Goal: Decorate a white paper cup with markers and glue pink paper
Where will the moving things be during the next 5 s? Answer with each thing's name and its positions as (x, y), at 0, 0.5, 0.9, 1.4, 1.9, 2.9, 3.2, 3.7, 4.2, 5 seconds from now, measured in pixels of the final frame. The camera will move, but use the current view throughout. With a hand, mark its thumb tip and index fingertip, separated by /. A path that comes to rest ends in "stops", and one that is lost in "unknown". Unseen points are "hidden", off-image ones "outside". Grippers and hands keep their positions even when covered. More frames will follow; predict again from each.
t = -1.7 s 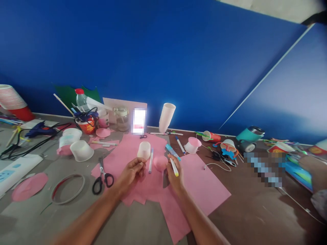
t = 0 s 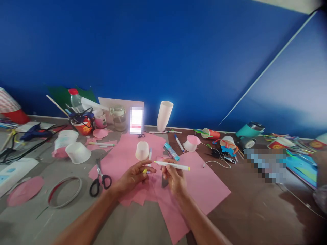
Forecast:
white marker with yellow end: (173, 165) (171, 167) (166, 175) (163, 175) (158, 178) (171, 177) (181, 162) (184, 160) stops
yellow marker cap: (145, 171) (143, 169) (144, 165) (145, 166) (146, 170) (148, 172) (171, 148) (186, 153) stops
left hand: (148, 173)/(152, 162) (145, 165)/(145, 166) (143, 163)/(144, 163) (144, 163)/(144, 165) (147, 166)/(146, 172) (147, 167)/(145, 175) (136, 157)/(141, 158) stops
right hand: (167, 163)/(164, 163) (166, 164)/(162, 164) (160, 172)/(155, 171) (158, 173)/(153, 172) (156, 174)/(149, 173) (152, 175)/(144, 178) (171, 160)/(168, 152) (186, 164)/(182, 155) (173, 156)/(170, 152) (165, 158)/(162, 160)

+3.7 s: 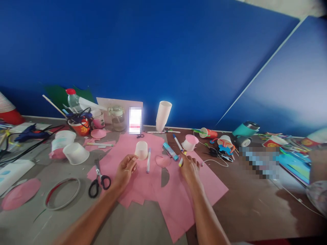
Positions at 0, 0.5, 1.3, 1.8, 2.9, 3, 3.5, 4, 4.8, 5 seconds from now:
pink paper circle: (163, 161) (163, 161) (161, 162) (161, 162) (154, 174) (154, 176) (153, 174) (151, 183) (151, 167) (151, 168)
left hand: (138, 157)/(138, 159) (137, 157)/(138, 159) (137, 157)/(138, 160) (139, 158)/(139, 161) (148, 170)/(142, 175) (149, 171)/(142, 176) (145, 163)/(141, 172) (151, 171)/(144, 177) (145, 164)/(141, 171) (146, 167)/(141, 171)
right hand: (185, 163)/(181, 154) (172, 155)/(169, 152) (164, 157)/(161, 159) (165, 158)/(162, 162) (160, 160)/(155, 158) (156, 163)/(152, 160) (156, 164)/(155, 160) (149, 173)/(148, 165) (157, 164)/(158, 161) (158, 162)/(159, 158)

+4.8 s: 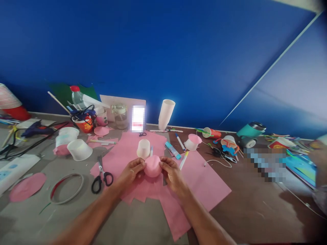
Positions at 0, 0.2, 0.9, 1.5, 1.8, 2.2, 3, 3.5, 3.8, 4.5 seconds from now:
pink paper circle: (153, 166) (153, 167) (152, 164) (156, 161) (156, 160) (145, 144) (144, 147) (143, 145) (141, 145) (134, 153)
short white paper cup: (144, 148) (144, 148) (144, 148) (144, 148) (144, 148) (144, 148) (143, 151) (141, 152) (139, 151) (137, 155)
left hand: (147, 163)/(143, 169) (148, 166)/(143, 170) (147, 164)/(142, 168) (143, 160)/(140, 166) (139, 158)/(139, 163) (139, 157)/(138, 161) (139, 156)/(137, 160) (137, 156)/(138, 158) (136, 157)/(139, 158) (136, 161)/(134, 146)
right hand: (159, 163)/(160, 160) (160, 161)/(162, 157) (162, 160)/(161, 158) (163, 160)/(163, 156) (164, 159)/(164, 154) (152, 142)/(153, 139) unknown

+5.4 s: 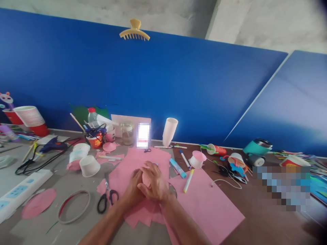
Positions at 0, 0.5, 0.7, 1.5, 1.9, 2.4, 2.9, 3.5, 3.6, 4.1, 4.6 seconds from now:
pink paper circle: (147, 178) (152, 187) (154, 190) (162, 204) (163, 195) (153, 177) (151, 179) (151, 182) (151, 182) (152, 181) (152, 179)
short white paper cup: (146, 180) (148, 179) (147, 176) (144, 171) stops
left hand: (148, 183)/(152, 175) (153, 184)/(151, 171) (151, 181)/(147, 169) (152, 197)/(161, 197) (154, 195)/(158, 200) (151, 179)/(146, 185) (153, 183)/(151, 179) (155, 184)/(152, 179) (155, 184)/(152, 179) (154, 184)/(151, 177) (156, 184)/(151, 176)
right hand: (140, 183)/(139, 168) (155, 168)/(151, 165) unknown

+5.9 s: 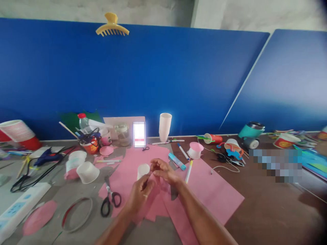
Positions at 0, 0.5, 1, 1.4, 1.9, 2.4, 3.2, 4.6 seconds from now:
pink paper circle: (153, 179) (152, 177) (150, 177) (151, 176) (153, 177) (153, 181) (154, 180) (156, 194)
blue glue stick: (177, 161) (177, 161) (177, 161) (177, 161) (177, 161) (177, 161) (174, 159) (161, 174)
left hand: (154, 180)/(153, 183) (153, 179)/(154, 182) (151, 178)/(151, 182) (152, 178)/(151, 183) (152, 179)/(153, 180) (153, 180)/(152, 181) (152, 179)/(153, 178) (157, 183)/(157, 189)
right hand: (153, 173)/(151, 163) (152, 176)/(150, 165) (152, 179)/(149, 167) (153, 177)/(151, 167) (157, 167)/(155, 159) (178, 144)/(177, 142) (174, 162)/(175, 161) (160, 176)/(158, 176)

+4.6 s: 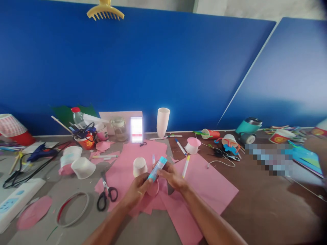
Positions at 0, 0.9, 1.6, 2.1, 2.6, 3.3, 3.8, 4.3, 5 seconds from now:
pink paper circle: (153, 189) hidden (151, 194) (150, 194) (151, 189) (152, 194) (153, 200) stops
right hand: (156, 171)/(155, 171) (156, 170)/(157, 172) (150, 174)/(157, 176) (153, 170)/(155, 173) (157, 168)/(156, 169) (160, 163)/(159, 168) (165, 157)/(162, 163) (165, 156)/(164, 163) (162, 156)/(161, 167)

